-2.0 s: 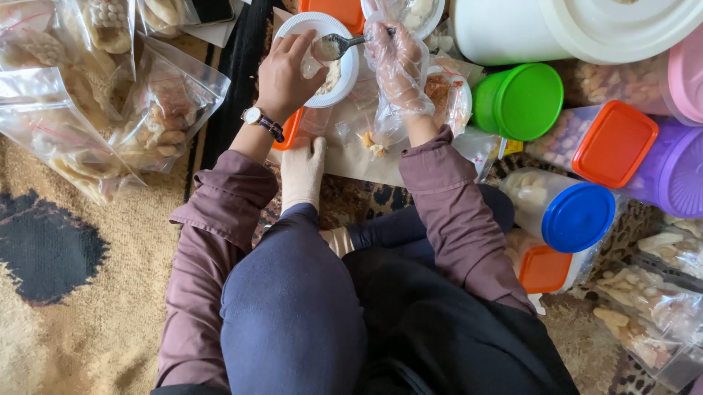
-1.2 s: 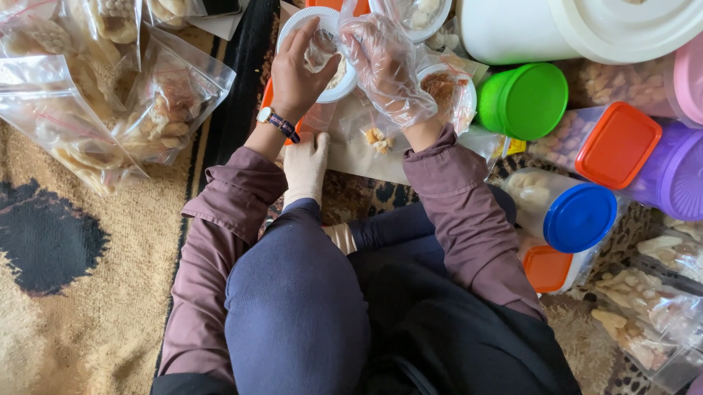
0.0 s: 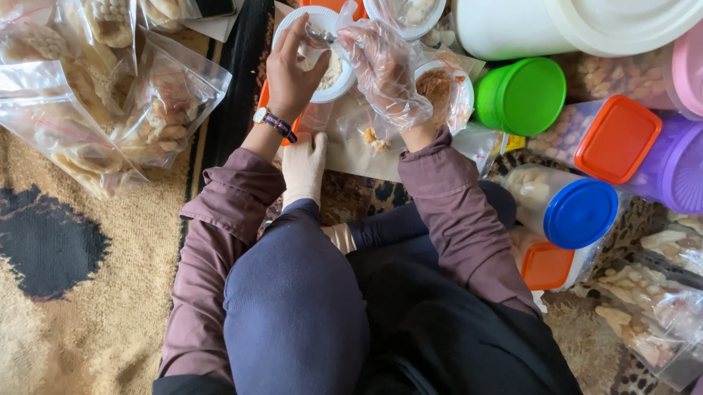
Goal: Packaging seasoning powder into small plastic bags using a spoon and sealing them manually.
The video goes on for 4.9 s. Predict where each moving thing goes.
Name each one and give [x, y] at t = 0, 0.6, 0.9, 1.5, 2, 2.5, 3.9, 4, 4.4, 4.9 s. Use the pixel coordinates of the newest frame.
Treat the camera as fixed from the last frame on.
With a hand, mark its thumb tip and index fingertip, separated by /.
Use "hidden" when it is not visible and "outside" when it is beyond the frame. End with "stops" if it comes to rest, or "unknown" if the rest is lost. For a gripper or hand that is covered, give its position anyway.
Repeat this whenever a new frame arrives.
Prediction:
metal spoon: [328, 38] [326, 44] [327, 45] [331, 48] [335, 45] [342, 39] [371, 131] stops
small clear zip bag of pale seasoning powder: [312, 50] [311, 53] [308, 56] [313, 60] [317, 56] [314, 49] [483, 168] [502, 183] [501, 216] [497, 201]
left hand: [325, 51]/[305, 14] [324, 49]/[306, 14] [321, 52]/[301, 15] [324, 51]/[303, 9] [328, 54]/[296, 1] [332, 51]/[310, 20] [456, 174]/[480, 106] [485, 195]/[524, 125] [469, 219]/[481, 164] [470, 222]/[494, 186]
right hand: [346, 38]/[342, 31] [342, 54]/[341, 44] [344, 49]/[345, 40] [350, 60]/[347, 50] [360, 52]/[356, 39] [371, 50]/[364, 38] [492, 220]/[502, 188] [513, 219]/[516, 207] [550, 261]/[555, 253] [503, 261]/[513, 230]

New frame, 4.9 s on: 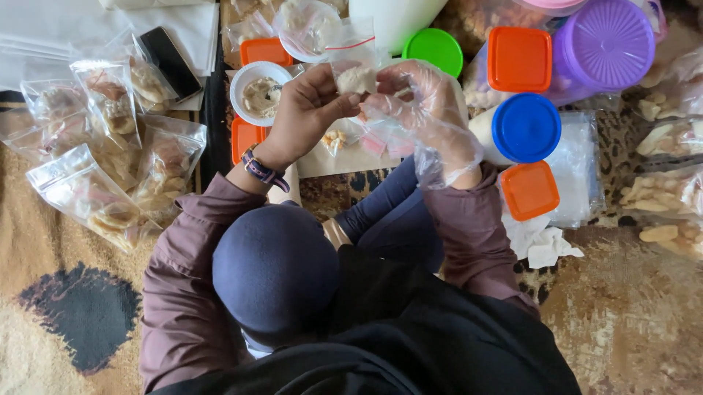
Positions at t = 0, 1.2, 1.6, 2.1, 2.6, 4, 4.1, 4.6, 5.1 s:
small clear zip bag of pale seasoning powder: [354, 66] [354, 80] [349, 83] [349, 92] [345, 99] [348, 98] [348, 97] [344, 98] [338, 100]
left hand: [357, 100]/[358, 67] [357, 108]/[356, 95] [353, 109]/[323, 113] [342, 97]/[347, 89] [336, 92]/[341, 82] [335, 93]/[336, 93] [335, 93]/[334, 94] [336, 94]/[335, 92] [328, 91]/[330, 93]
right hand: [372, 98]/[376, 81] [367, 100]/[368, 88] [358, 106]/[359, 82] [366, 83]/[362, 78] [365, 85]/[365, 86] [357, 91]/[362, 86] [357, 93]/[357, 88] [350, 95]/[349, 89] [355, 91]/[355, 85]

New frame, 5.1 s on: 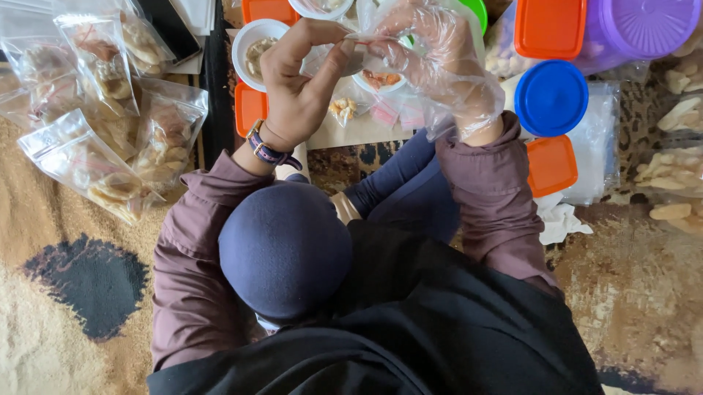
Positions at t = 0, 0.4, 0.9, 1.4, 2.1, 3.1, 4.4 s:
small clear zip bag of pale seasoning powder: [356, 53] [359, 42] [375, 47] [381, 83] [358, 123] [353, 133] [352, 131]
left hand: [346, 41]/[346, 43] [357, 40]/[354, 38] [367, 48]/[369, 50] [381, 85]/[381, 83] [359, 114]/[357, 116] [356, 127]/[352, 127] [352, 123]/[352, 124]
right hand: [375, 42]/[375, 35] [376, 35]/[376, 33] [387, 50]/[390, 48] [381, 80]/[384, 78] [368, 122]/[374, 125] [360, 132]/[365, 129] [361, 128]/[366, 131]

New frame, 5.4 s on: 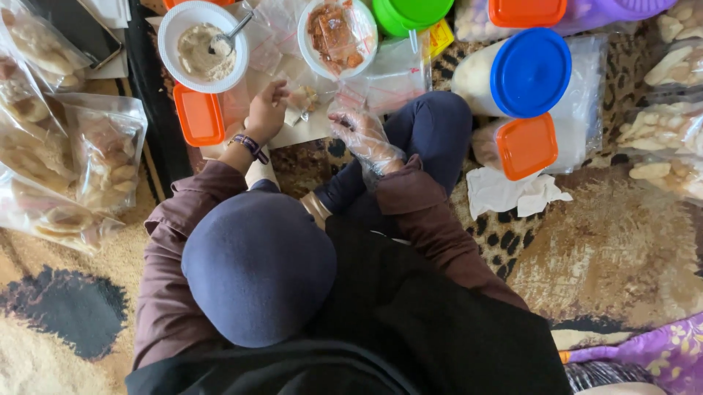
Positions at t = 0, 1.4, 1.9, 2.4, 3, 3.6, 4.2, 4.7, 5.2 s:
left hand: [283, 102]/[286, 82] [206, 107]/[211, 85] [257, 115]/[271, 101] [307, 103]/[310, 87] [290, 78]/[287, 58] [215, 137]/[199, 121] [252, 120]/[248, 108] [247, 106]/[245, 98] [267, 121]/[257, 97]
right hand: [327, 125]/[329, 115] [363, 135]/[363, 95] [360, 101]/[364, 65] [350, 113]/[346, 89] [359, 96]/[358, 73] [350, 93]/[346, 76] [335, 109]/[334, 91] stops

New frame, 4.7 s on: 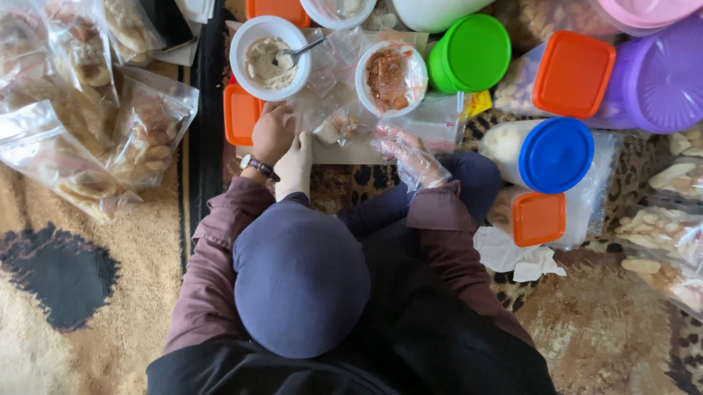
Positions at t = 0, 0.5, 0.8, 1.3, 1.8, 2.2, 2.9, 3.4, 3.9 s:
left hand: [292, 121]/[291, 113] [307, 139]/[303, 115] [314, 101]/[315, 71] [305, 116]/[310, 95] [284, 119]/[297, 105] [297, 132]/[293, 112] [298, 128]/[303, 118] [284, 130]/[282, 111] [306, 130]/[306, 110]
right hand: [377, 144]/[379, 128] [378, 144]/[378, 131] [438, 120]/[437, 106] [417, 137]/[426, 118] [408, 137]/[415, 129] [348, 157]/[343, 128] [363, 138]/[365, 126] [368, 139]/[372, 127] [425, 138]/[426, 126]

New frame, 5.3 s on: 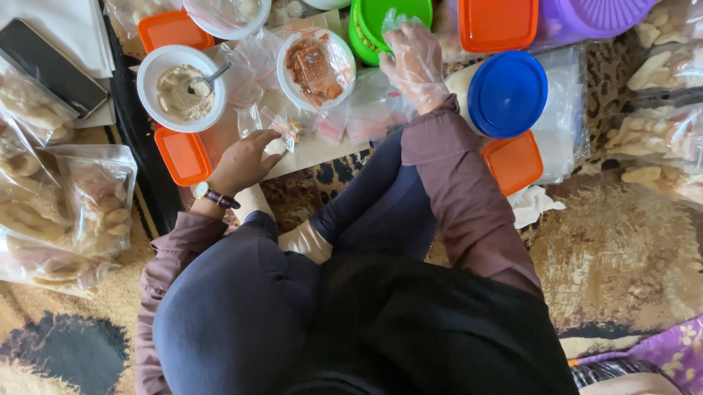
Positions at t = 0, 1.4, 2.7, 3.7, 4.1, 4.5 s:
left hand: [281, 155]/[280, 135] [277, 156]/[272, 134] [271, 157]/[262, 131] [176, 168]/[166, 151] [227, 135]/[229, 120] [266, 146]/[266, 129]
right hand: [384, 50]/[388, 35] [318, 143]/[314, 129] [314, 151]/[317, 149] [327, 125]/[355, 89] [331, 138]/[340, 116] [332, 134]/[331, 118]

